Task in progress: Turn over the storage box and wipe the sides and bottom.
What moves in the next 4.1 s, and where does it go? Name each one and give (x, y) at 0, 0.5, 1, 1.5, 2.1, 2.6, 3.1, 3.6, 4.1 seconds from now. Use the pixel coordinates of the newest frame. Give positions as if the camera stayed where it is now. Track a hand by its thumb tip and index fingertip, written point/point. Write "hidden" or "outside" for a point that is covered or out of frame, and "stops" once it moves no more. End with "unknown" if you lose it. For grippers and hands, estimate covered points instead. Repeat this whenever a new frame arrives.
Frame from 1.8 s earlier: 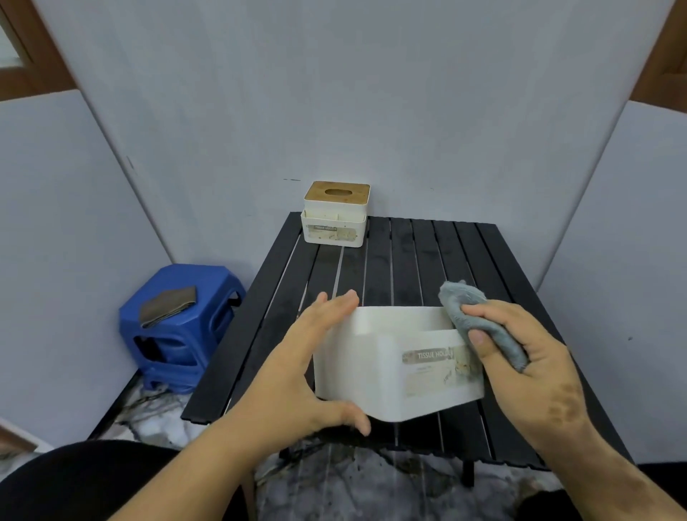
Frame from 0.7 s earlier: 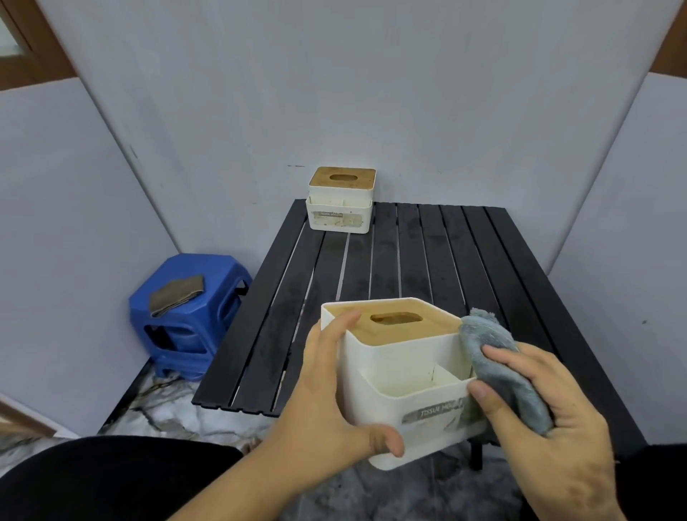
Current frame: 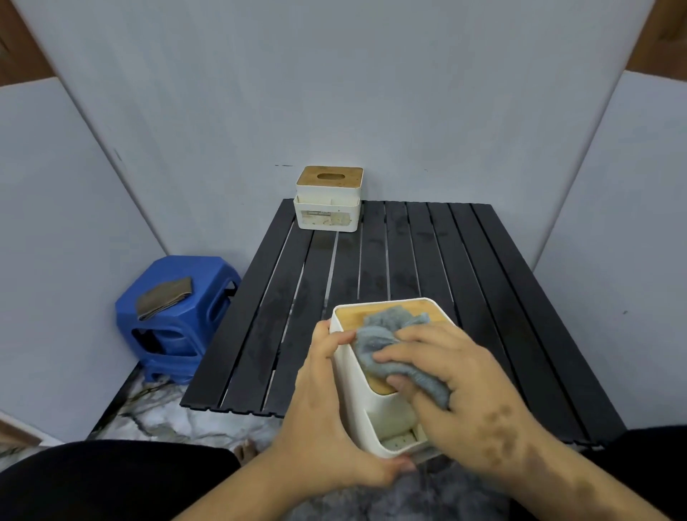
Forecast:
white tissue storage box with wooden lid: (395, 378) (407, 379) (407, 361) (396, 310) (413, 344) (421, 347) (429, 340) (430, 339) (431, 324)
gray-blue cleaning cloth: (393, 346) (408, 295) (450, 291) (479, 293) (477, 317) (416, 343) (446, 322) (428, 339) (518, 318)
left hand: (411, 467)/(351, 328) (417, 456)/(357, 321) (409, 416)/(349, 304) (360, 285)/(345, 261) (392, 376)/(358, 299) (397, 376)/(366, 309) (410, 373)/(380, 304) (408, 372)/(382, 304) (404, 332)/(378, 269)
right hand: (391, 380)/(374, 361) (402, 305)/(393, 294) (451, 301)/(432, 293) (456, 314)/(462, 263) (484, 336)/(447, 300) (426, 350)/(410, 332) (445, 321)/(449, 314) (434, 341)/(425, 330) (505, 328)/(517, 301)

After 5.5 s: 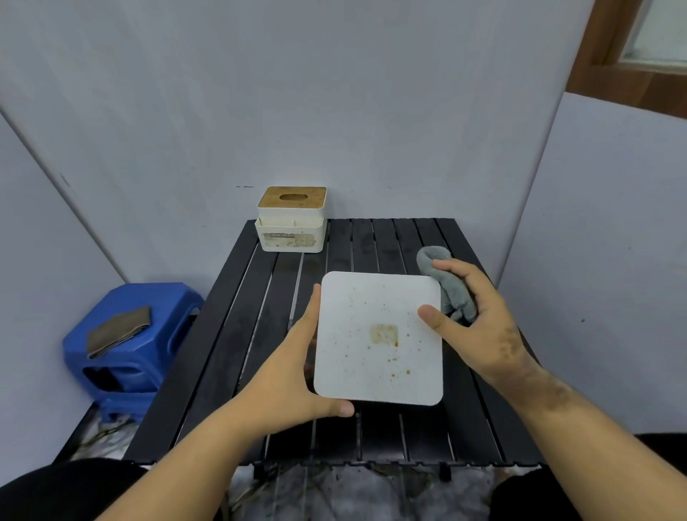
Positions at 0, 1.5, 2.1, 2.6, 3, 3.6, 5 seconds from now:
white tissue storage box with wooden lid: (379, 337) (381, 344) (385, 348) (386, 350) (384, 351) (385, 351) (390, 354)
gray-blue cleaning cloth: (447, 281) (390, 298) (370, 284) (386, 295) (372, 332) (450, 342) (387, 332)
left hand: (354, 405)/(319, 282) (367, 363)/(341, 300) (366, 363)/(343, 302) (368, 365)/(342, 304) (367, 368)/(345, 306) (361, 364)/(345, 305) (371, 373)/(354, 309)
right hand: (424, 310)/(434, 266) (379, 324)/(364, 300) (362, 301)/(351, 279) (385, 321)/(364, 303) (389, 364)/(353, 346) (471, 369)/(434, 354) (411, 366)/(374, 358)

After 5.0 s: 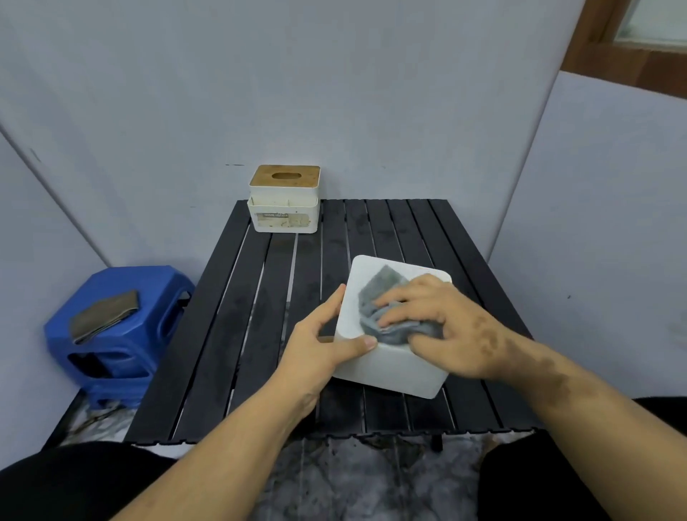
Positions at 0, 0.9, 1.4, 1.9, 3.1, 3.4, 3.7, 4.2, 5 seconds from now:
white tissue storage box with wooden lid: (394, 329) (388, 327) (384, 326) (380, 332) (363, 329) (363, 349) (359, 361) (360, 339) (357, 333)
gray-blue cleaning cloth: (392, 307) (436, 298) (454, 371) (461, 328) (457, 322) (452, 331) (452, 339) (448, 328) (423, 336)
left hand: (377, 347)/(356, 287) (373, 338)/(354, 282) (363, 351)/(337, 291) (344, 361)/(326, 290) (328, 374)/(325, 280) (331, 381)/(325, 293) (307, 325)/(307, 287) (321, 344)/(311, 296) (334, 394)/(320, 312)
right hand: (416, 340)/(380, 333) (461, 320)/(426, 310) (436, 396)/(445, 340) (459, 319)/(447, 292) (424, 344)/(441, 258) (420, 353)/(424, 275) (422, 356)/(415, 295) (407, 334)/(410, 294) (390, 368)/(406, 295)

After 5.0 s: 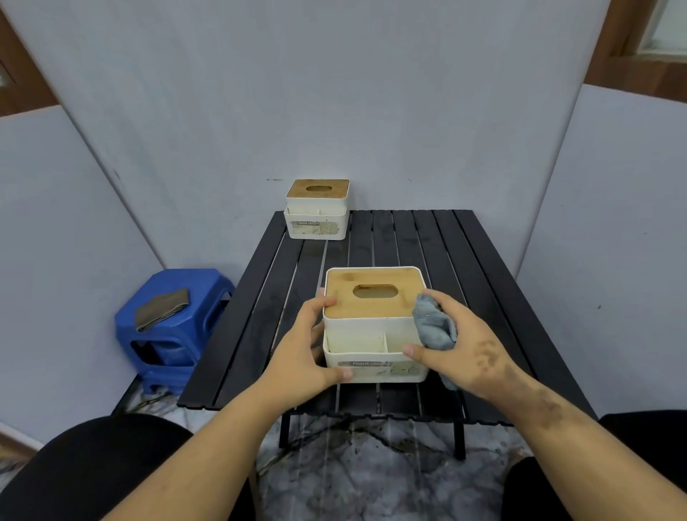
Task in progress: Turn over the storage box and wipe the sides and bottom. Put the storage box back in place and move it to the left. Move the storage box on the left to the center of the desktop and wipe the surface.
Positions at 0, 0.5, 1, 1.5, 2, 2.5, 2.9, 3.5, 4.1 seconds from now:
white tissue storage box with wooden lid: (375, 324) (375, 324) (396, 265) (406, 216) (409, 215) (408, 207) stops
white tissue storage box with wooden lid: (317, 209) (317, 209) (317, 209) (317, 209) (317, 209) (324, 209) (320, 212) (320, 215) (364, 286)
gray-blue cleaning cloth: (434, 327) (432, 324) (444, 253) (442, 198) (443, 198) (399, 188) (340, 201) (344, 206) (414, 286)
left hand: (353, 376)/(341, 302) (363, 366)/(342, 286) (384, 292)/(368, 231) (398, 229)/(386, 189) (400, 223)/(385, 186) (334, 204)/(327, 174) (305, 224)/(294, 190) (304, 230)/(292, 195) (339, 312)/(325, 253)
right hand: (402, 353)/(419, 290) (402, 370)/(418, 289) (418, 288)/(435, 228) (425, 223)/(436, 184) (426, 221)/(435, 187) (384, 215)/(390, 168) (325, 222)/(340, 190) (327, 227)/(340, 193) (385, 320)/(401, 262)

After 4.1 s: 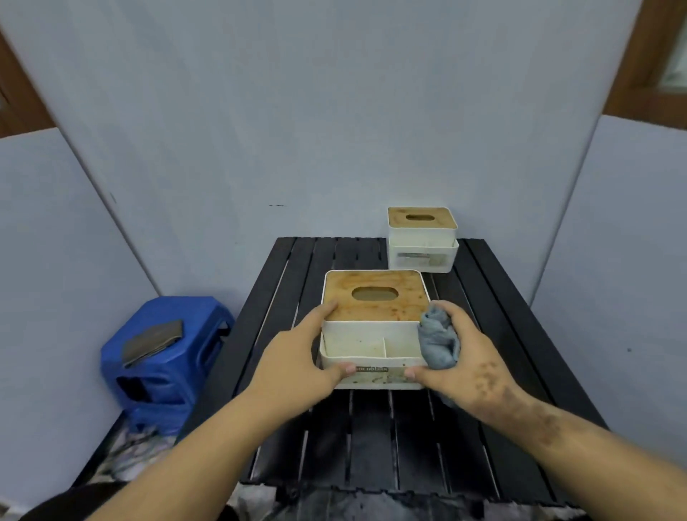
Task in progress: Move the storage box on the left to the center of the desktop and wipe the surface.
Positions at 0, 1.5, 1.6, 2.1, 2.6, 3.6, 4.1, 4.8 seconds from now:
white tissue storage box with wooden lid: (376, 329) (384, 362) (382, 363) (385, 363) (394, 364) stops
gray-blue cleaning cloth: (438, 338) (403, 341) (397, 352) (387, 345) (395, 309) (403, 294) (395, 295) (437, 338)
left hand: (351, 366)/(335, 295) (358, 409)/(342, 350) (357, 408)/(342, 349) (357, 407)/(344, 348) stops
right hand: (405, 378)/(422, 309) (388, 353)/(396, 334) (382, 381)/(392, 348) (375, 361)/(368, 343) (390, 316)/(383, 302) (408, 299)/(389, 293) (397, 302)/(382, 289) (440, 351)/(417, 331)

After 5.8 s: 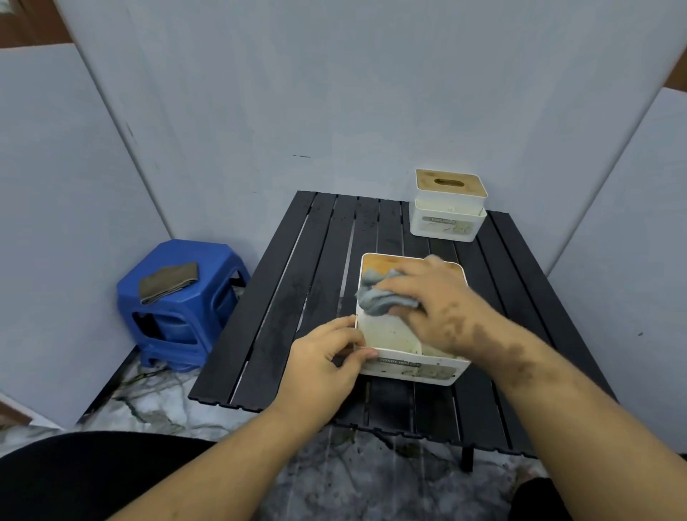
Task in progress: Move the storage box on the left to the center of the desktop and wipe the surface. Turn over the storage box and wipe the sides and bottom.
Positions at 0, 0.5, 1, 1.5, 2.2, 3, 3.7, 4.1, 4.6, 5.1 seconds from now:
white tissue storage box with wooden lid: (411, 320) (415, 317) (418, 317) (414, 316) (409, 316) (416, 318) (412, 319) (411, 317) (406, 301) (436, 269)
gray-blue cleaning cloth: (382, 294) (394, 261) (440, 259) (403, 256) (402, 299) (442, 352) (477, 334) (460, 299) (473, 307) (503, 305)
left hand: (370, 347)/(365, 350) (377, 347)/(367, 351) (378, 346)/(367, 349) (373, 346)/(368, 349) (376, 349)/(369, 349) (372, 351)/(367, 348) (370, 350)/(367, 348) (370, 362)/(363, 348) (356, 292)/(371, 260) (428, 280)/(417, 217)
right hand: (387, 303)/(369, 292) (391, 265)/(379, 252) (441, 265)/(426, 250) (404, 259)/(388, 255) (416, 308)/(388, 292) (463, 379)/(430, 351) (486, 356)/(465, 329) (457, 321)/(441, 300) (464, 315)/(454, 291) (491, 292)/(488, 273)

